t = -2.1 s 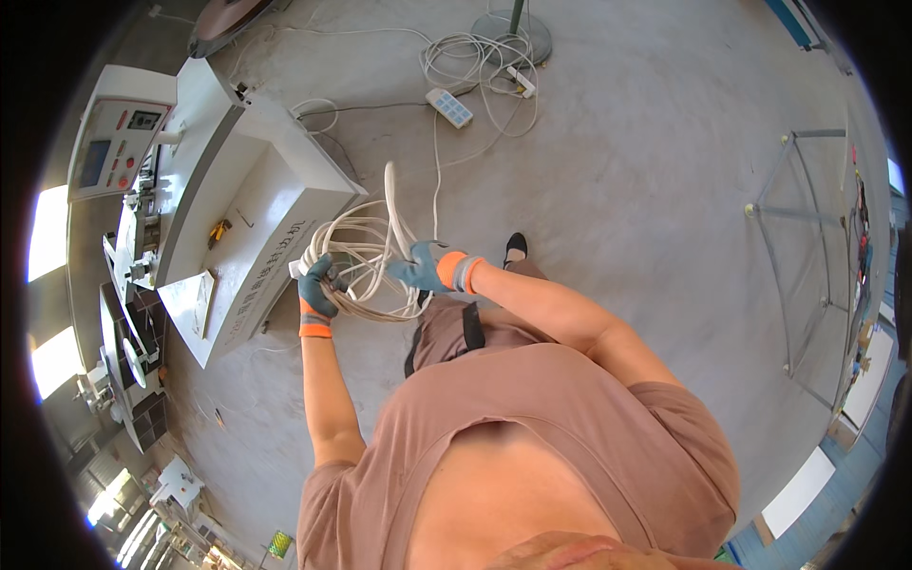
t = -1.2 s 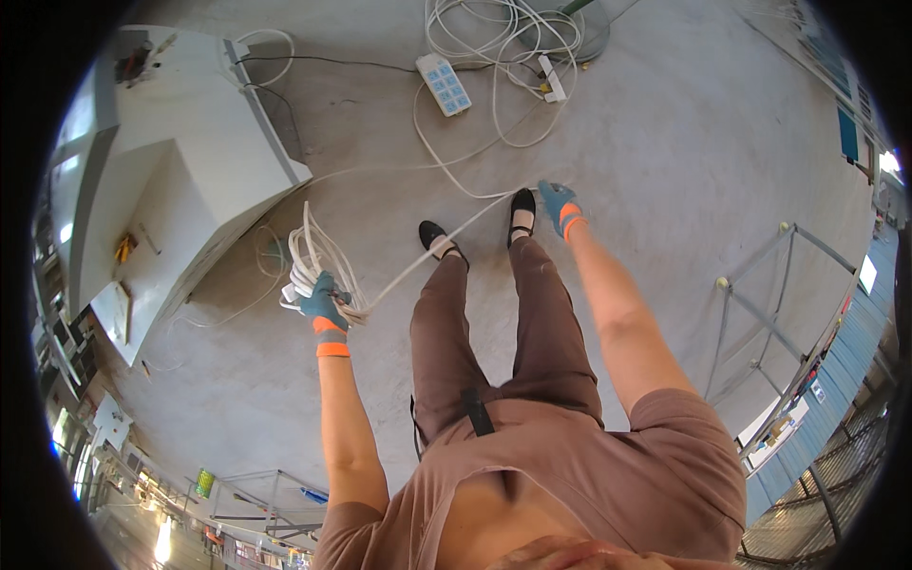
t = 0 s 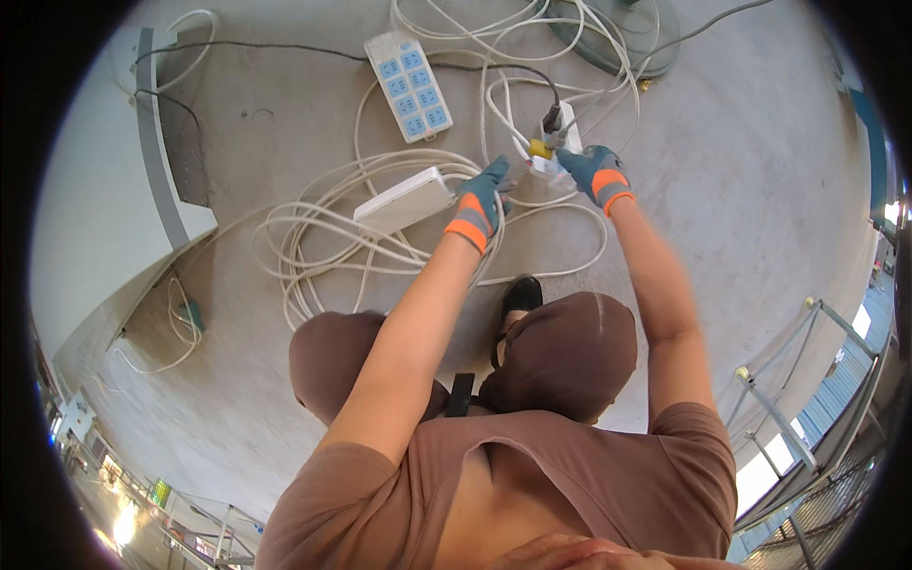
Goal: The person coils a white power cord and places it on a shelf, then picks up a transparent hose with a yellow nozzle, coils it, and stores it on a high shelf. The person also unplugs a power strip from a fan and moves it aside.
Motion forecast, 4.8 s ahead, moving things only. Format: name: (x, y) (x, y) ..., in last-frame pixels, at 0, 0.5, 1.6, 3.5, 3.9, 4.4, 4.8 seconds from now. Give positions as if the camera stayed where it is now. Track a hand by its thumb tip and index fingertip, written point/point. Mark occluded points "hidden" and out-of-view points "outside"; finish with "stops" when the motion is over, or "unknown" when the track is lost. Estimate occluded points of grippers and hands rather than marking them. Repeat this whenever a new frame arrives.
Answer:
white extension cord with attached socket block: (385, 228) (390, 223) (364, 218) (329, 216) (330, 212) (308, 219) (300, 221)
left hand: (504, 160)/(504, 170) (525, 176)/(524, 182) (469, 156)/(469, 169) (393, 145)/(391, 146) (394, 146)/(387, 146) (363, 141)/(358, 142) (344, 156)/(341, 158)
right hand: (561, 152)/(578, 168) (535, 168)/(550, 176) (572, 173)/(592, 167) (520, 107)/(541, 116) (558, 43)/(564, 52) (466, 87)/(462, 85) (357, 156)/(369, 153)

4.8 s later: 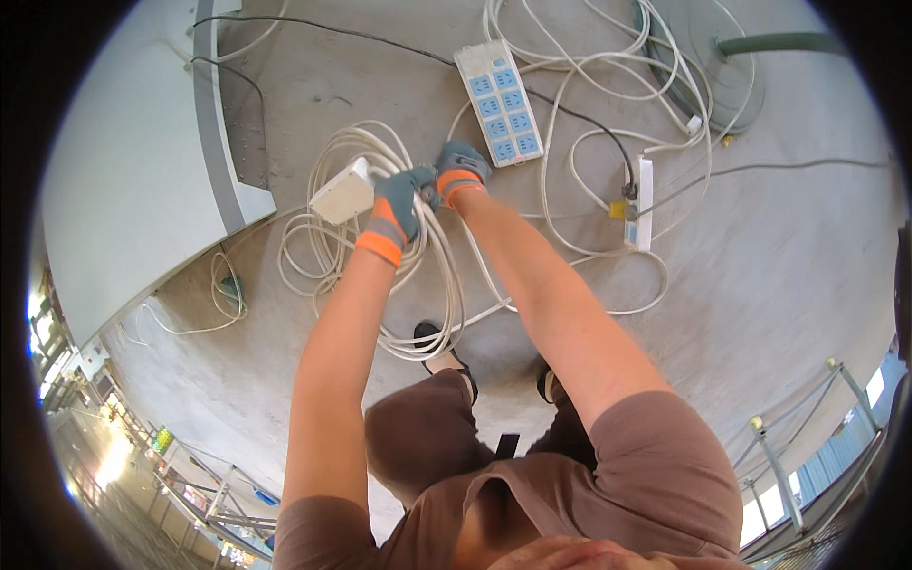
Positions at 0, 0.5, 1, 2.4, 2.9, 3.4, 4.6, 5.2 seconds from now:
white extension cord with attached socket block: (370, 228) (294, 326) (233, 497) hidden outside outside outside outside
left hand: (426, 169)/(422, 171) (326, 312)/(325, 301) (267, 474)/(268, 459) unknown
right hand: (435, 167)/(446, 165) (396, 314)/(420, 319) outside outside (304, 500)/(311, 489) outside outside (222, 522)/(232, 506)

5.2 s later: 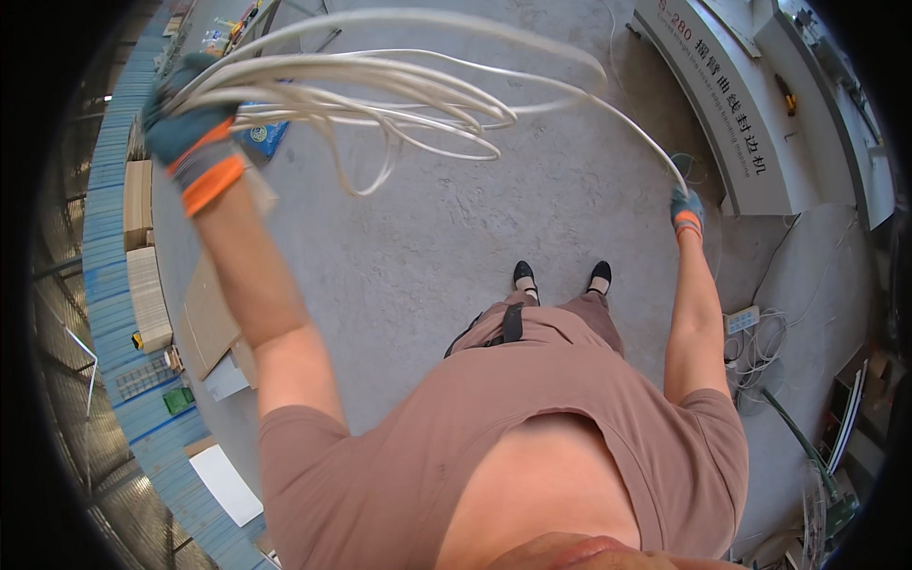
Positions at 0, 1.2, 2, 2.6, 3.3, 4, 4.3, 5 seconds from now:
white extension cord with attached socket block: (349, 103) (497, 189) (511, 197) (466, 193) (489, 222) (517, 222) (525, 243) (519, 226)
left hand: (164, 86)/(172, 77) (429, 156)/(434, 160) (457, 174)/(467, 173) (482, 234)/(484, 219) (496, 264)/(507, 255) (510, 281)/(517, 277) (518, 312)/(518, 291) (504, 260)/(520, 257)
right hand: (677, 184)/(680, 197) (501, 148)/(474, 150) (491, 215)/(474, 221) (493, 162)/(486, 159) (381, 186)/(392, 193) (458, 88)/(476, 85) (525, 136)/(542, 142) (451, 103)/(453, 102)

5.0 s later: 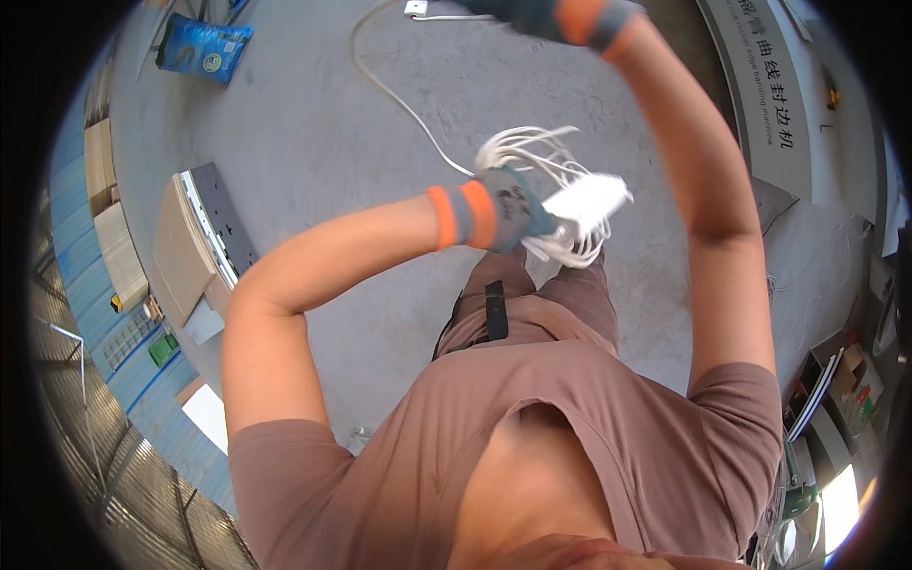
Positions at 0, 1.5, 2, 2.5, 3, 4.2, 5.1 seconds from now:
white extension cord with attached socket block: (553, 197) (494, 47) (524, 114) (522, 115) (503, 131) (492, 125) (503, 105)
left hand: (520, 226)/(539, 222) (408, 11)/(411, 8) (491, 94)/(491, 94) (515, 98)/(476, 69) (475, 111)/(474, 106) (377, 120)/(376, 122) (437, 86)/(439, 79)
right hand: (471, 16)/(470, 13) (512, 182)/(514, 184) (478, 97)/(445, 95) (479, 89)/(446, 82) (506, 206)/(503, 189) (625, 149)/(627, 150) (478, 207)/(475, 209)

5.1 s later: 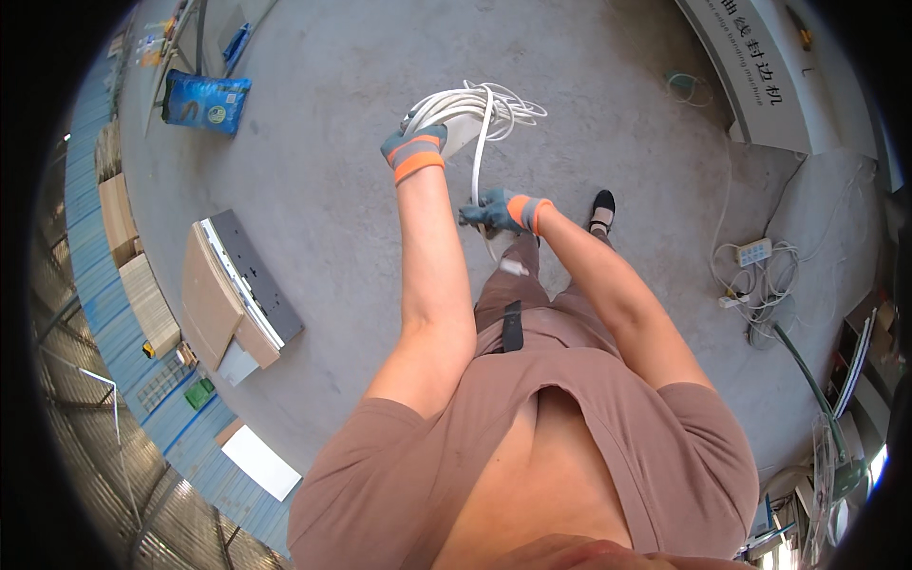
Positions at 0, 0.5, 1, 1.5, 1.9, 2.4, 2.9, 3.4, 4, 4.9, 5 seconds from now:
white extension cord with attached socket block: (470, 114) (474, 135) (486, 161) (522, 150) (594, 158) (682, 198) (665, 163) (619, 167) (669, 215) (678, 432) (678, 443)
left hand: (406, 109)/(408, 103) (425, 147)/(431, 132) (438, 211)/(438, 208) (526, 206)/(532, 184) (586, 163)/(584, 159) (671, 192)/(670, 185) (665, 191)/(665, 185) (633, 190)/(633, 188) (700, 230)/(670, 233) (681, 465)/(672, 455) (682, 472)/(673, 462)
right hand: (465, 216)/(465, 219) (485, 138)/(476, 130) (495, 157)/(485, 150) (529, 162)/(509, 166) (586, 144)/(575, 142) (670, 178)/(675, 145) (672, 179)/(686, 128) (626, 178)/(668, 134) (675, 195)/(689, 186) (683, 422)/(686, 419) (684, 432)/(686, 430)

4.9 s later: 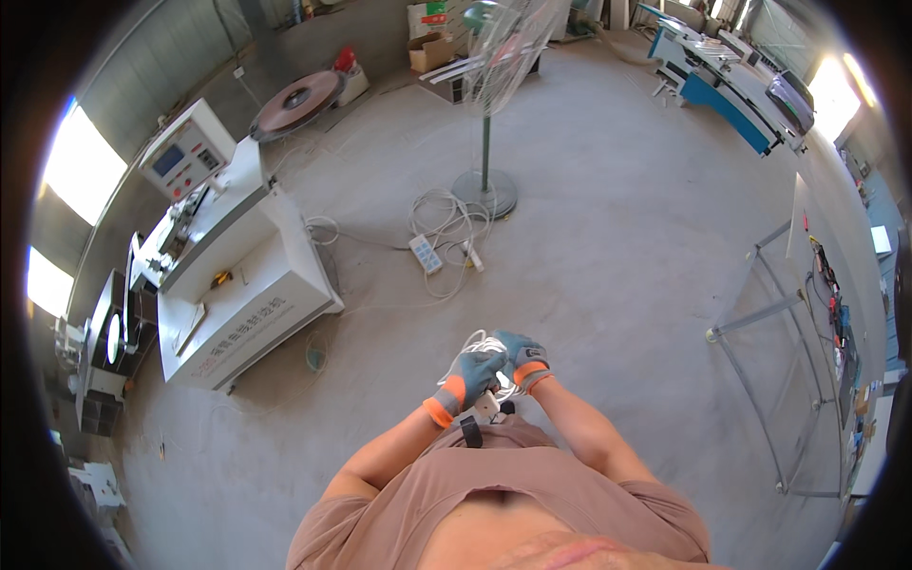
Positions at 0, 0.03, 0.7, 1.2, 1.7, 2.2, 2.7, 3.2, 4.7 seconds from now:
white extension cord with attached socket block: (484, 370) (499, 361) (631, 241) (672, 183) (626, 89) (570, 59) (521, 46) (490, 45) (475, 70)
left hand: (503, 358)/(500, 373) (516, 346)/(513, 362) (589, 173)/(587, 183) (567, 147)/(565, 152) (548, 136)/(551, 143) (561, 49)/(573, 49) (513, 33)/(518, 35) (480, 31)/(483, 35) (515, 54)/(518, 59)
right hand: (491, 354)/(494, 347) (506, 343)/(510, 336) (671, 220)/(675, 222) (682, 153)/(685, 154) (638, 71)/(639, 70) (586, 27)/(584, 23) (541, 14)/(535, 12) (508, 11)/(503, 13) (518, 55)/(520, 56)

